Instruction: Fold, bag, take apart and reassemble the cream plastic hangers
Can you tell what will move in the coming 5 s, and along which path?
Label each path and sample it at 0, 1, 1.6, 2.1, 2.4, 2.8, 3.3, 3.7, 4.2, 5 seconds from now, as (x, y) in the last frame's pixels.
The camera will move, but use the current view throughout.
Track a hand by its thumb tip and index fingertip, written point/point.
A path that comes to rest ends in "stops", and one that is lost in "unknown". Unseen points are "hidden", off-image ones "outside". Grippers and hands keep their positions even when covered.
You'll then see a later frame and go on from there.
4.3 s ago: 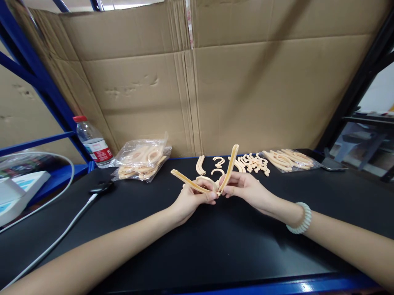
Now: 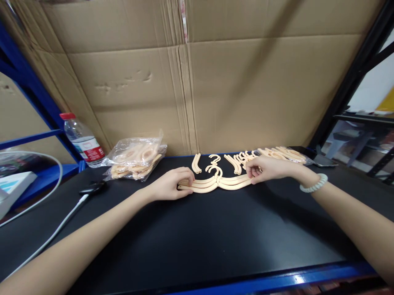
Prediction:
cream plastic hanger arm: (193, 165) (193, 165) (193, 165) (192, 164) (189, 164) (186, 164) (193, 157) (204, 167) (203, 177) (192, 183)
cream plastic hanger hook: (215, 160) (215, 160) (215, 160) (215, 160) (215, 160) (215, 154) (228, 151) (223, 164) (225, 163) (226, 169)
left hand: (191, 190)/(192, 188) (188, 172)/(187, 171) (189, 174)/(197, 168) (186, 172)/(194, 170) (182, 172)/(192, 174) (185, 173)/(190, 176) (191, 165)/(195, 163) (210, 181)/(210, 183) (216, 191)/(196, 187) (213, 187)/(205, 187)
right hand: (252, 182)/(253, 180) (269, 134)/(284, 147) (264, 138)/(261, 155) (235, 149)/(234, 157) (216, 159)/(213, 158) (213, 157)/(213, 157) (225, 160)/(225, 158) (220, 176)/(218, 174) (220, 180)/(232, 176) (218, 182)/(216, 184)

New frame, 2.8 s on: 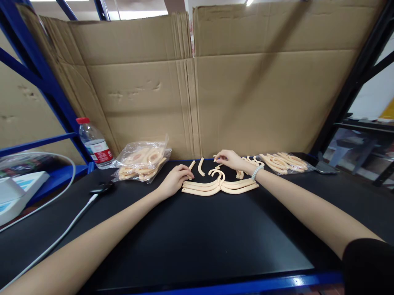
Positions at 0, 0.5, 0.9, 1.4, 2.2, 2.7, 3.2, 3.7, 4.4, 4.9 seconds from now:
cream plastic hanger arm: (191, 167) (198, 160) (209, 170) (208, 179) (198, 185) (198, 189) (198, 186) stops
cream plastic hanger hook: (219, 158) (231, 156) (227, 167) (229, 166) (229, 172) (226, 173) (226, 172) (227, 172) (229, 173) (214, 176)
left hand: (189, 175)/(194, 179) (196, 168)/(200, 166) (214, 184)/(214, 185) (220, 193)/(201, 189) (217, 190)/(209, 189) (218, 192)/(210, 194) (219, 192)/(210, 193) (220, 193)/(210, 192) (218, 191)/(207, 187) (223, 195)/(214, 190)
right hand: (216, 161)/(216, 161) (228, 164)/(228, 162) (224, 179)/(221, 177) (223, 183)/(235, 179) (221, 185)/(220, 186) (220, 186)/(222, 188) (220, 187)/(223, 189) (219, 188)/(223, 189) (220, 188)/(223, 189) (225, 178)/(222, 176)

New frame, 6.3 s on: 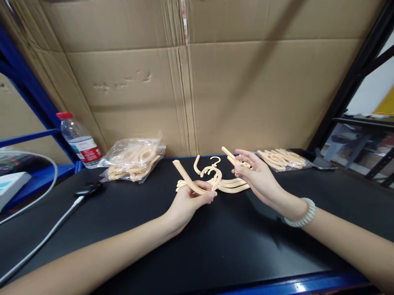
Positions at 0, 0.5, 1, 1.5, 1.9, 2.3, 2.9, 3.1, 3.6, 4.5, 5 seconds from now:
cream plastic hanger arm: (191, 184) (191, 185) (191, 187) (191, 186) (190, 185) (185, 175) (196, 191) (199, 196) (199, 190) stops
cream plastic hanger hook: (214, 175) (211, 178) (209, 180) (207, 182) (208, 176) (206, 161) (218, 171) stops
cream plastic hanger arm: (233, 160) (227, 168) (228, 179) (222, 178) (225, 173) (236, 172) (237, 189) (237, 193) (235, 188) stops
left hand: (217, 195)/(212, 191) (217, 197)/(212, 193) (219, 203)/(214, 201) (218, 199)/(211, 196) (217, 195)/(211, 192) (208, 181)/(203, 180) (191, 191)/(188, 187) (191, 194)/(188, 194) (190, 187)/(190, 190) (192, 190)/(195, 185) (192, 189)/(195, 186)
right hand: (233, 167)/(235, 152) (221, 189)/(219, 183) (218, 196)/(215, 195) (216, 199)/(217, 195) (214, 195)/(218, 191) (228, 180)/(229, 176) (246, 189)/(248, 184) (245, 194)/(248, 189) (244, 188)/(246, 185) (249, 191)/(238, 175) (245, 183)/(246, 182)

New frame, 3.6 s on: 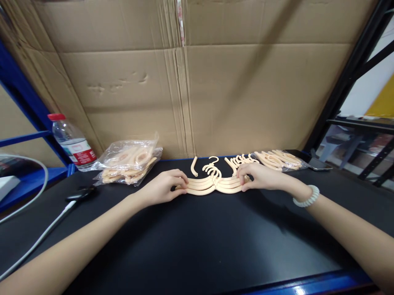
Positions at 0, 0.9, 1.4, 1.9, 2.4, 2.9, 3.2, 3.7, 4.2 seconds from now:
left hand: (187, 190)/(187, 193) (189, 193)/(192, 188) stops
right hand: (241, 190)/(244, 187) (246, 193)/(236, 176) (242, 185)/(243, 184) (241, 183)/(239, 184) (245, 180)/(243, 183) (243, 183)/(245, 184) (240, 176)/(245, 179) (254, 161)/(254, 167) (268, 136)/(287, 152)

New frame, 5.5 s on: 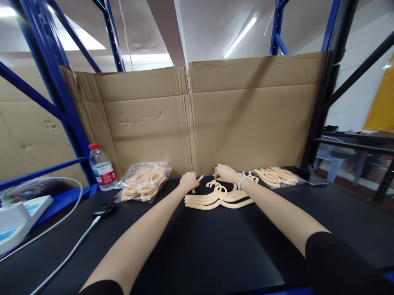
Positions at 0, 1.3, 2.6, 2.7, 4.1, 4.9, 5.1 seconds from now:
cream plastic hanger arm: (197, 181) (202, 204) (200, 205) (200, 203) (194, 203) stops
cream plastic hanger hook: (216, 175) (226, 187) (222, 191) (223, 191) (209, 189) (205, 191) (206, 194)
cream plastic hanger arm: (232, 181) (232, 181) (232, 181) (232, 181) (234, 178) (221, 180) (222, 183)
left hand: (199, 181)/(195, 178) (210, 208)/(205, 209) (211, 206)/(204, 206) (210, 204)/(204, 203) (215, 209)/(212, 205) (215, 210)/(210, 209) (216, 213)/(211, 210)
right hand: (211, 177)/(211, 175) (223, 201)/(223, 199) (219, 206)/(224, 207) (219, 206)/(224, 207) (235, 177)/(232, 179) (227, 193)/(226, 192) (222, 199)/(221, 195)

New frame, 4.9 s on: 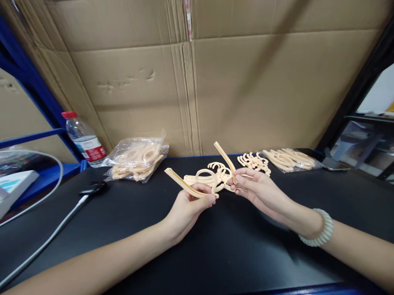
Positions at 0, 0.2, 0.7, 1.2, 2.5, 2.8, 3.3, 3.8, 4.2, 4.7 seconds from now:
cream folding plastic hanger: (225, 183) (225, 183) (225, 183) (225, 183) (225, 183) (225, 183) (225, 183) (225, 184) (221, 179) (217, 170)
cream plastic hanger arm: hidden hidden hidden hidden (208, 187) (208, 187) (208, 187) (212, 189) (208, 184) (206, 174)
cream plastic hanger arm: (260, 185) (260, 185) (260, 185) (260, 185) (260, 185) (260, 185) (260, 185) (238, 187) (230, 183) (223, 172)
cream plastic hanger arm: (190, 189) (191, 190) (192, 192) (192, 193) (196, 185) (203, 190) (204, 195) (211, 196) (207, 190) (203, 178)
cream plastic hanger hook: (209, 176) (209, 180) (212, 187) (212, 191) (225, 175) (230, 173) (228, 173) (227, 174) (222, 170) (216, 161)
cream plastic hanger arm: (228, 161) (229, 164) (234, 175) (231, 178) (247, 183) (248, 189) (245, 192) (237, 193) (228, 187) (221, 176)
cream folding plastic hanger: hidden hidden hidden hidden (222, 179) (222, 179) (222, 179) (223, 179) (219, 175) (214, 166)
cream folding plastic hanger: (220, 174) (220, 174) (220, 174) (220, 174) (220, 174) (220, 174) (220, 174) (220, 174) (218, 170) (213, 162)
left hand: (219, 198)/(212, 196) (221, 202)/(214, 197) (222, 205)/(216, 201) (224, 210)/(219, 206) (203, 183)/(199, 183) (199, 189)/(195, 187) (195, 193)/(193, 195) (208, 204)/(216, 188) (211, 203)/(210, 180) (207, 189)/(204, 170)
right hand: (235, 178)/(233, 176) (229, 184)/(226, 179) (224, 192)/(220, 194) (223, 196)/(220, 199) (251, 184)/(254, 181) (259, 189)/(262, 186) (257, 190)/(259, 189) (243, 189)/(237, 177) (230, 190)/(230, 173) (224, 177)/(222, 164)

